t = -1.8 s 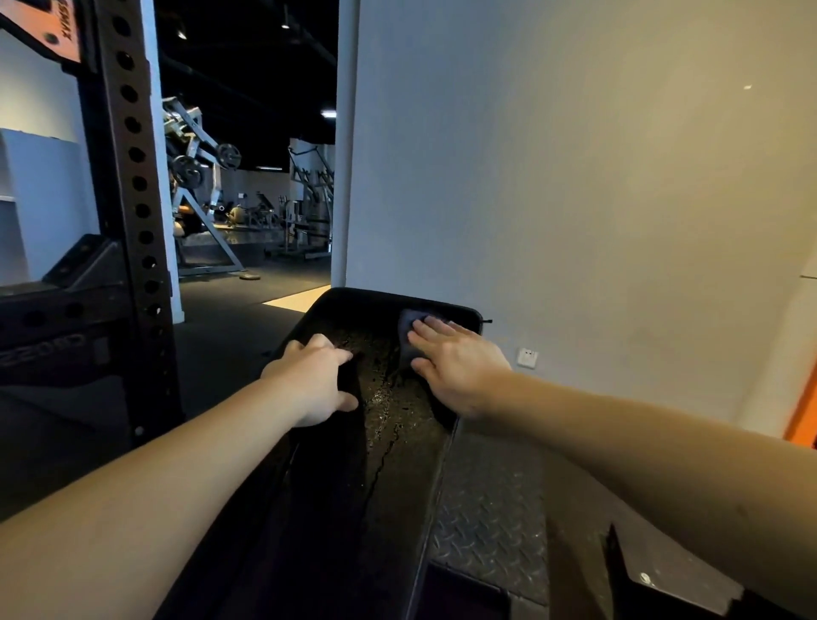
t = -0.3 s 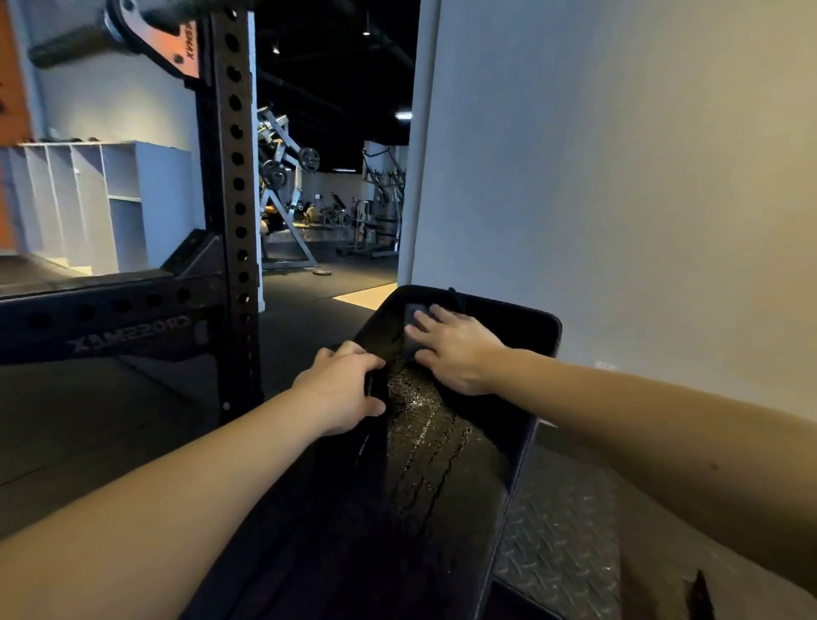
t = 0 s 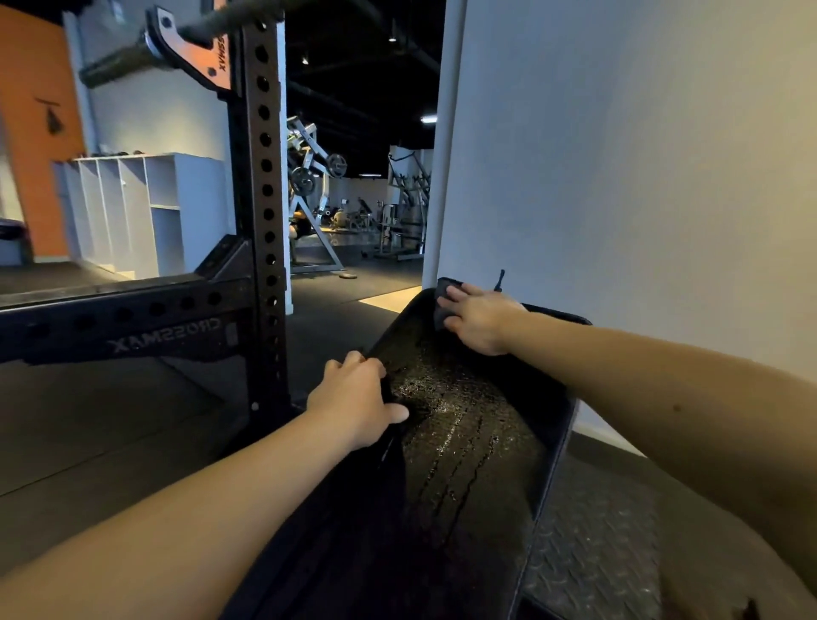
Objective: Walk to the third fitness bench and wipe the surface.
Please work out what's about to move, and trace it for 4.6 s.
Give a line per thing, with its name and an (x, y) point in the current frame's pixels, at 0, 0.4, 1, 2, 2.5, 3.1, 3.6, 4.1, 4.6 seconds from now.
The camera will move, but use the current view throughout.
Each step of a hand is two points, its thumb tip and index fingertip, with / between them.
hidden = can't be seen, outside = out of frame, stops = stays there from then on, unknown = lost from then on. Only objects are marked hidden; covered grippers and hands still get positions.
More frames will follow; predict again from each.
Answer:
green and gray towel: (449, 299) (401, 334) (386, 336) (476, 341) (527, 341) (526, 363) (504, 372) (477, 357) (439, 337)
left hand: (407, 406)/(385, 367) (406, 409)/(382, 372) (404, 408)/(382, 372) (444, 421)/(420, 386) (452, 456)/(434, 400) (453, 454)/(437, 397) (383, 463)/(366, 417) (342, 494)/(325, 432) (327, 501)/(321, 432)
right hand: (448, 318)/(440, 310) (408, 358)/(393, 336) (388, 361)/(372, 342) (473, 365)/(470, 333) (516, 370)/(513, 340) (515, 395)/(515, 360) (500, 406)/(499, 367) (472, 387)/(471, 353) (435, 368)/(433, 341)

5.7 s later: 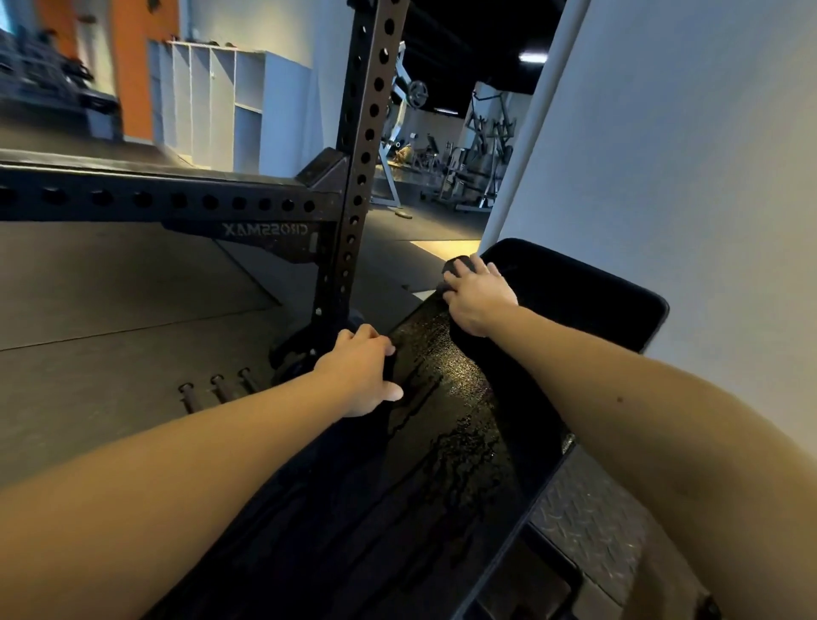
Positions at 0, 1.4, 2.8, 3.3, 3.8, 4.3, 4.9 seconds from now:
green and gray towel: (460, 271) (559, 384) (544, 414) (539, 396) (523, 385) (484, 371) (433, 347)
left hand: (401, 388)/(392, 344) (462, 424)/(447, 373) (476, 427)/(473, 415) (411, 432)/(401, 383) (394, 431)/(383, 377) (370, 434)/(352, 376) (357, 435)/(341, 378)
right hand: (448, 296)/(446, 283) (553, 425)/(548, 385) (556, 445)/(565, 412) (479, 442)/(510, 382) (520, 416)/(517, 376) (481, 398)/(477, 360) (421, 385)/(419, 344)

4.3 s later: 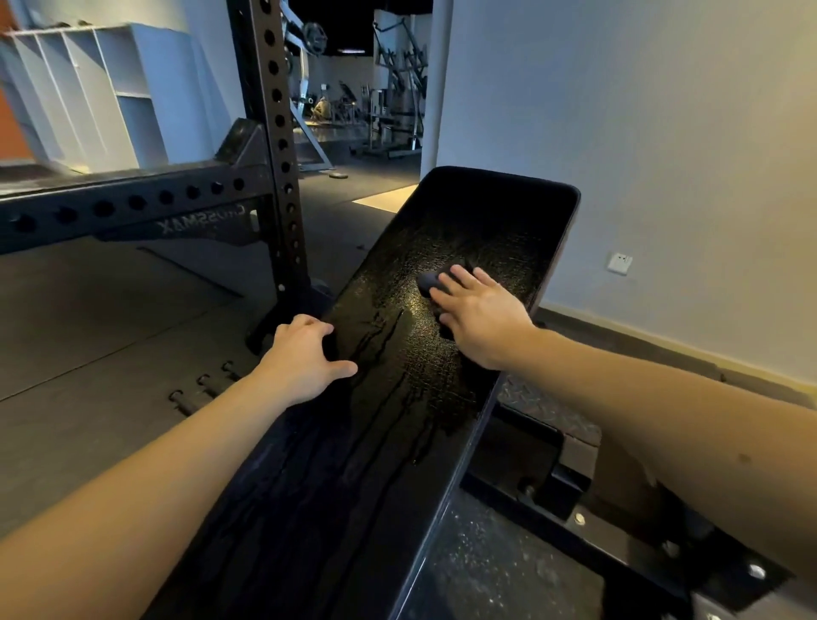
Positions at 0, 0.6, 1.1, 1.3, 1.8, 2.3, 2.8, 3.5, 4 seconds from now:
green and gray towel: (438, 285) (391, 279) (365, 269) (308, 329) (309, 328) (347, 321) (390, 332) (453, 313) (444, 358)
left hand: (356, 363)/(328, 323) (346, 368)/(319, 328) (334, 372)/(294, 346) (334, 372)/(292, 349) (332, 372)/(291, 349) (333, 371)/(290, 351) (370, 371)/(346, 338) (411, 377)/(386, 339) (418, 383)/(392, 343)
right hand: (441, 308)/(430, 279) (388, 312)/(379, 280) (355, 295)/(344, 270) (322, 347)/(302, 325) (325, 344)/(305, 321) (344, 369)/(338, 326) (398, 376)/(389, 351) (459, 347)/(457, 324) (449, 399)/(446, 372)

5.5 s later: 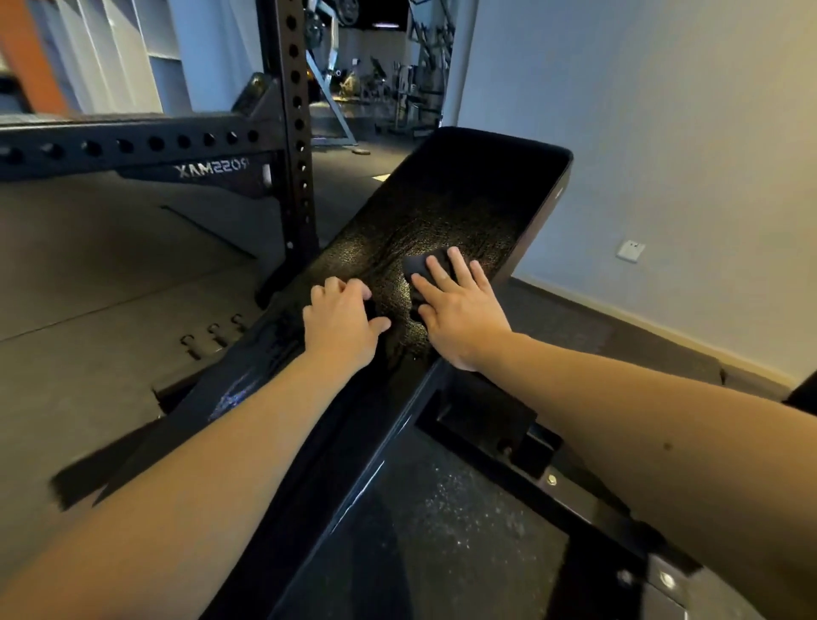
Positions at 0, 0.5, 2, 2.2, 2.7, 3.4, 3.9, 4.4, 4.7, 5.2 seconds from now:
green and gray towel: (428, 268) (383, 339) (339, 267) (272, 322) (258, 310) (248, 326) (276, 351) (298, 380) (344, 366) (349, 392)
left hand: (388, 318)/(368, 293) (323, 428)/(301, 394) (266, 437)/(246, 395) (265, 437)/(248, 396) (265, 436)/(247, 397) (263, 437)/(246, 396) (261, 437)/(245, 398) (268, 461)/(242, 412) (272, 501)/(244, 430) (267, 523)/(243, 447)
right hand: (421, 301)/(416, 268) (396, 370)/(385, 340) (340, 295)/(341, 275) (274, 356)/(269, 330) (260, 335)/(268, 323) (275, 337)/(259, 318) (299, 373)/(280, 345) (314, 418)/(306, 386) (334, 403)/(339, 362) (346, 440)/(348, 403)

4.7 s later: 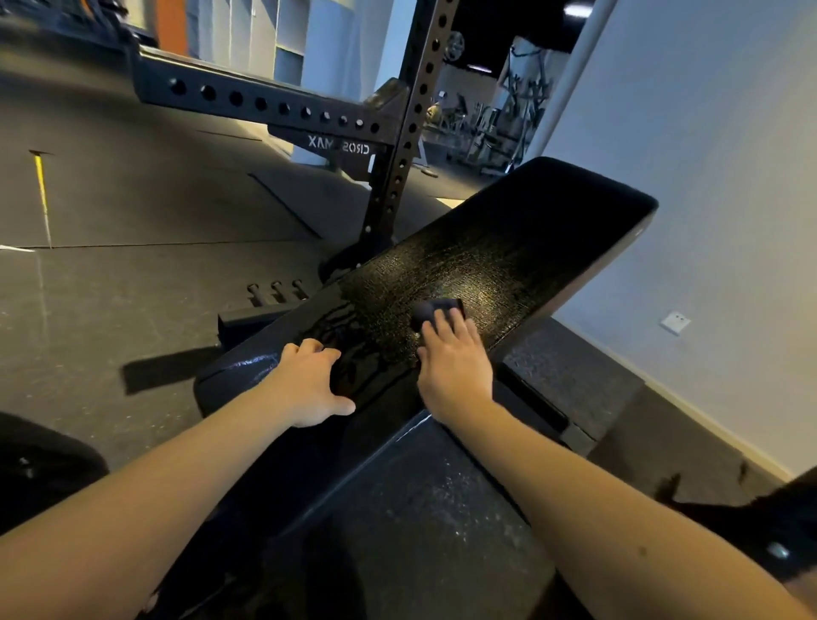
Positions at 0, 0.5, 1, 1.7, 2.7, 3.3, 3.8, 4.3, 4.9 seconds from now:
green and gray towel: (435, 314) (436, 335) (425, 325) (378, 341) (330, 279) (315, 285) (339, 278) (372, 296) (352, 351)
left hand: (354, 402)/(338, 345) (348, 416)/(336, 357) (343, 410)/(334, 356) (314, 382)/(289, 348) (284, 406)/(270, 351) (282, 405)/(261, 358) (282, 404)/(259, 357) (280, 403)/(257, 368) (298, 428)/(273, 382)
right hand: (423, 340)/(430, 312) (427, 370)/(430, 345) (412, 359)/(416, 326) (377, 361)/(373, 325) (326, 300)/(324, 286) (315, 315)/(318, 311) (335, 312)/(339, 309) (368, 323)/(368, 309) (345, 386)/(345, 351)

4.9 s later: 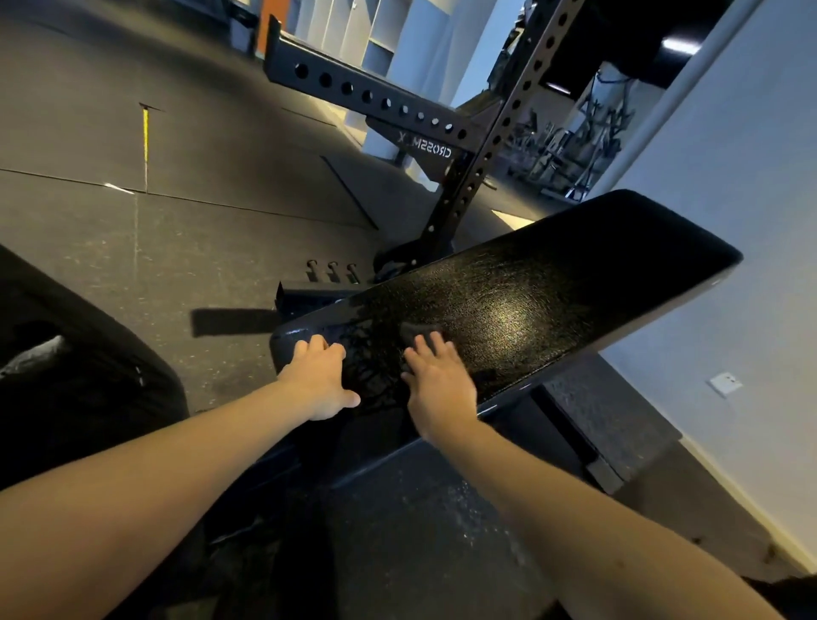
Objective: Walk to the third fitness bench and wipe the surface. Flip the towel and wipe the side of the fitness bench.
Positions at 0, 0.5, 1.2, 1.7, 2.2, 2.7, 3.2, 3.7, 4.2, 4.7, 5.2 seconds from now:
green and gray towel: (419, 337) (451, 359) (397, 401) (359, 421) (359, 484) (305, 510) (288, 502) (303, 518) (304, 520) (316, 494) (306, 456)
left hand: (360, 396)/(341, 351) (351, 415)/(340, 360) (348, 411)/(337, 361) (334, 433)/(333, 395) (383, 513)/(354, 501) (314, 433)/(304, 445) (308, 441)/(292, 422) (284, 427)/(265, 432) (283, 451)/(243, 375) (271, 492)/(273, 421) (301, 419)/(281, 431)
right hand: (408, 368)/(411, 336) (441, 392)/(445, 366) (391, 458)/(391, 427) (388, 372)/(358, 385) (380, 434)/(343, 442) (336, 501)/(313, 490) (338, 479)/(329, 496) (328, 534)/(347, 468) (363, 473)/(396, 432) (342, 501)/(337, 476) (323, 436)/(330, 446)

